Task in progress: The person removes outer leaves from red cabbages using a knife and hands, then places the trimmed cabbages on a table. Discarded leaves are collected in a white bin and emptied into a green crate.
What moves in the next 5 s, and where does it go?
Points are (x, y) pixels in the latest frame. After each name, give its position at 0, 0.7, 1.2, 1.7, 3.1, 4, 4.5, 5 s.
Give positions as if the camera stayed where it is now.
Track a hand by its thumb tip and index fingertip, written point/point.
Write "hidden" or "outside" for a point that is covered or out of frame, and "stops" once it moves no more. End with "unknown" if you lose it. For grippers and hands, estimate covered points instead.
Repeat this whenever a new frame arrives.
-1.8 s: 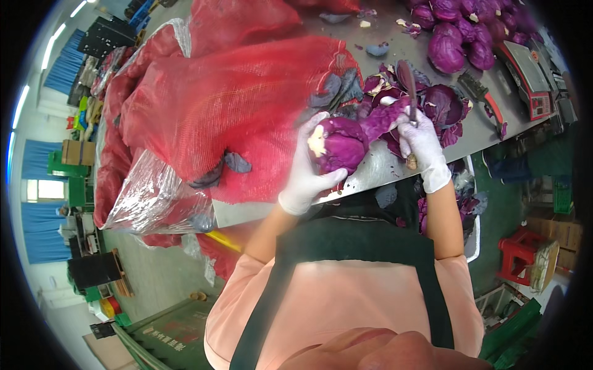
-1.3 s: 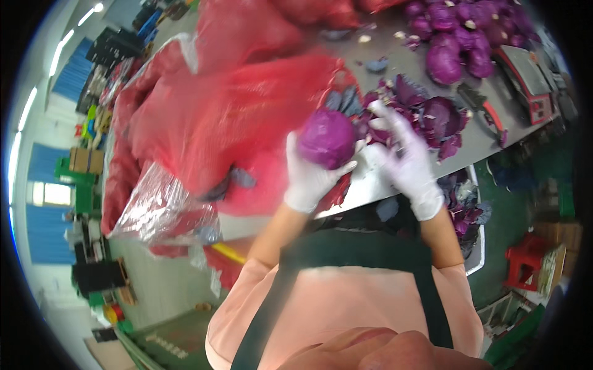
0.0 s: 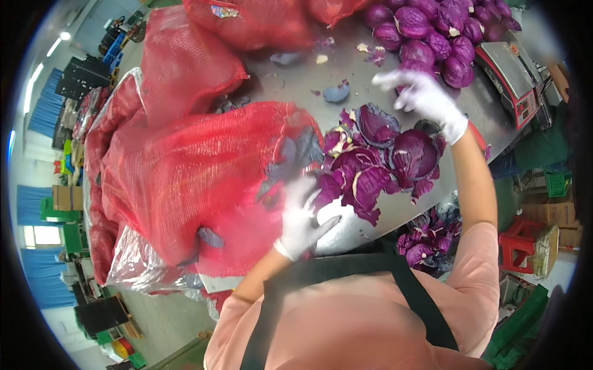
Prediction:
trimming knife: (452, 52) (450, 167) (434, 225) hidden (332, 217) (252, 150) (355, 189) (364, 181)
pile of loose cabbage leaves: (380, 162) (443, 240) (428, 242) (436, 239) stops
open red mesh sack of cabbages: (204, 180) (204, 180) (204, 180) (214, 180) (210, 172) (197, 167) stops
red cabbage with outer leaves: hidden hidden hidden hidden hidden (234, 188) (323, 208) (337, 198)
left hand: (339, 222)/(327, 186) (418, 245)/(446, 207) (403, 268)/(419, 253) (222, 230)/(219, 219) (177, 242)/(161, 241) (236, 217)/(207, 199) (325, 231)/(305, 186) (335, 218)/(324, 169)
right hand: (405, 100)/(380, 81) (449, 200)/(449, 190) (433, 243)/(439, 222) (446, 228)/(442, 218) (346, 226)/(327, 216) (262, 172)/(245, 157) (356, 212)/(356, 196) (378, 208)/(375, 194)

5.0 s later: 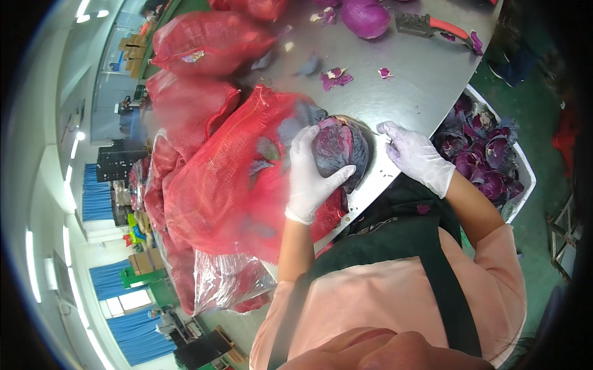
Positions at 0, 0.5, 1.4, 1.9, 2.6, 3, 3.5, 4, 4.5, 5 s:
trimming knife: (365, 126) (362, 130) (359, 126) (349, 122) (362, 67) (381, 108) (340, 118) (352, 92) (372, 102) (344, 118)
red cabbage with outer leaves: (339, 150) (343, 143) (330, 166) (337, 145) (320, 158) (321, 154) (324, 148) (323, 148) (323, 149) (338, 140)
blue-grey cabbage stem end with leaves: hidden hidden hidden (357, 102) (382, 79) stops
left hand: (347, 169)/(314, 129) (349, 162)/(317, 126) (344, 191)/(298, 154) (350, 162)/(310, 124) (339, 174)/(293, 142) (336, 170)/(296, 133) (324, 168)/(303, 117) (324, 161)/(298, 118) (331, 167)/(290, 123) (355, 156)/(321, 120)
right hand: (390, 145)/(382, 133) (382, 144)/(382, 136) (368, 148)/(360, 144) (373, 141)/(355, 110) (362, 80)/(366, 64) (383, 121)/(386, 110) (340, 138)/(331, 110) (361, 110)/(361, 100) (369, 114)/(361, 92) (364, 145)/(345, 107)

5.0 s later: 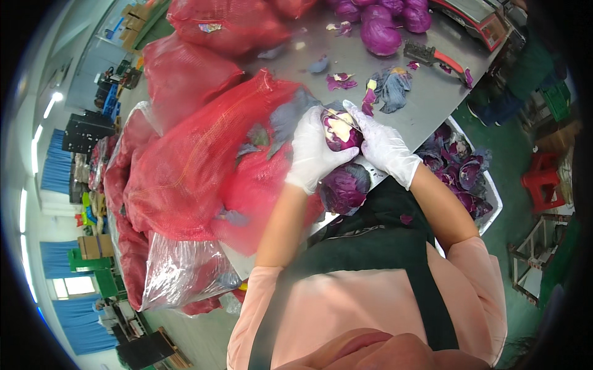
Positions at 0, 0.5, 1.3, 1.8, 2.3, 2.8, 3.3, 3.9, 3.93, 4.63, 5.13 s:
trimming knife: (347, 115) hidden hidden hidden (353, 122) (360, 106) (360, 107) (359, 109) (360, 107) (364, 106) (367, 106)
red cabbage with outer leaves: (340, 131) (342, 133) (350, 138) (344, 138) (345, 135) (354, 122) (342, 139) (359, 128) (359, 128) (359, 127) (354, 128)
left hand: (353, 149)/(328, 110) (355, 152)/(328, 109) (356, 157)/(336, 109) (358, 144)/(328, 109) (359, 148)/(327, 110) (364, 135)/(337, 102) (346, 157)/(325, 109) (369, 141)/(340, 100) (368, 143)/(340, 100) (359, 148)/(347, 97) (352, 148)/(343, 93)
right hand: (361, 143)/(350, 105) (389, 101)/(373, 87) (382, 96)/(380, 90) (368, 131)/(367, 118) (367, 143)/(353, 108) (373, 121)/(369, 107) (386, 109)/(375, 89) (381, 115)/(367, 95) (384, 110)/(371, 91) (380, 103)/(382, 94) (360, 115)/(360, 85)

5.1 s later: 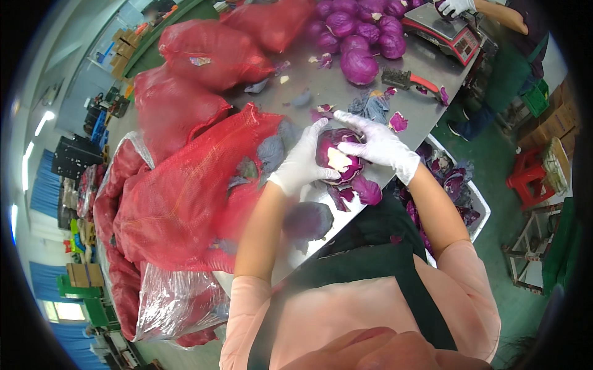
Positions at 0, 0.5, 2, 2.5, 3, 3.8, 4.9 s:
trimming knife: (350, 135) (352, 128) hidden hidden (340, 124) outside (348, 137)
red cabbage with outer leaves: (339, 157) (354, 148) (347, 147) (333, 157) (338, 154) (311, 160) (327, 145)
left hand: (339, 176)/(328, 124) (361, 167)/(343, 125) (353, 166)/(343, 120) (340, 181)/(321, 138) (347, 171)/(329, 131) (320, 178)/(299, 137) (330, 162)/(305, 118)
right hand: (344, 144)/(343, 116) (351, 136)/(352, 126) (358, 135)/(357, 133) (358, 123)/(361, 117) (346, 146)/(345, 133) unknown

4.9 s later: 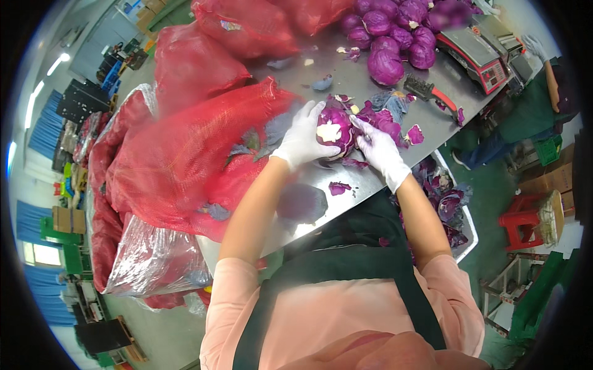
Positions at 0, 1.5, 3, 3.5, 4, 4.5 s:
trimming knife: (357, 130) hidden hidden (360, 105) hidden hidden
red cabbage with outer leaves: (335, 133) (343, 128) (353, 118) (330, 131) (332, 124) (318, 137)
left hand: (334, 150)/(319, 102) (340, 145)/(331, 102) (354, 134)/(333, 100) (331, 151)/(322, 106) (347, 131)/(331, 108) (320, 138)/(313, 112)

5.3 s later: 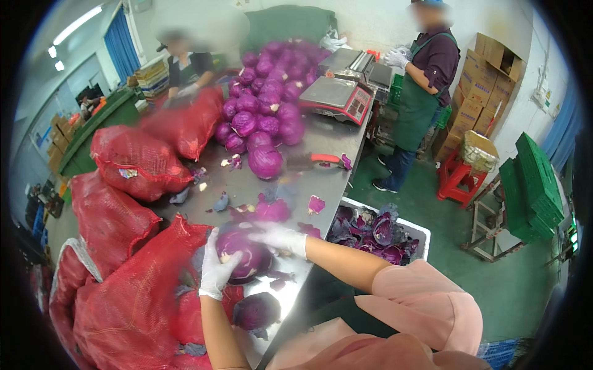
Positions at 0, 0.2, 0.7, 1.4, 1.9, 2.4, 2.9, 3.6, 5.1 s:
trimming knife: hidden hidden (257, 232) (272, 220) (258, 231) (262, 222) (266, 212) hidden (277, 218)
red cabbage with outer leaves: (243, 252) (242, 254) (244, 250) (232, 267) (248, 253) (257, 241) (259, 237) (272, 224) (265, 238)
left hand: (241, 256)/(220, 233) (246, 257)/(228, 233) (249, 246)/(222, 232) (224, 263)/(208, 246) (265, 263)/(217, 247) (274, 252)/(233, 233) (267, 248)/(223, 228) (283, 234)/(243, 207) (275, 248)/(246, 217)
right hand: (249, 238)/(243, 227) (251, 239)/(238, 230) (257, 250)/(252, 228) (277, 240)/(259, 230) (269, 242)/(245, 225) (281, 236)/(256, 219) (285, 228)/(263, 210) (289, 220)/(269, 199) (288, 238)/(276, 213)

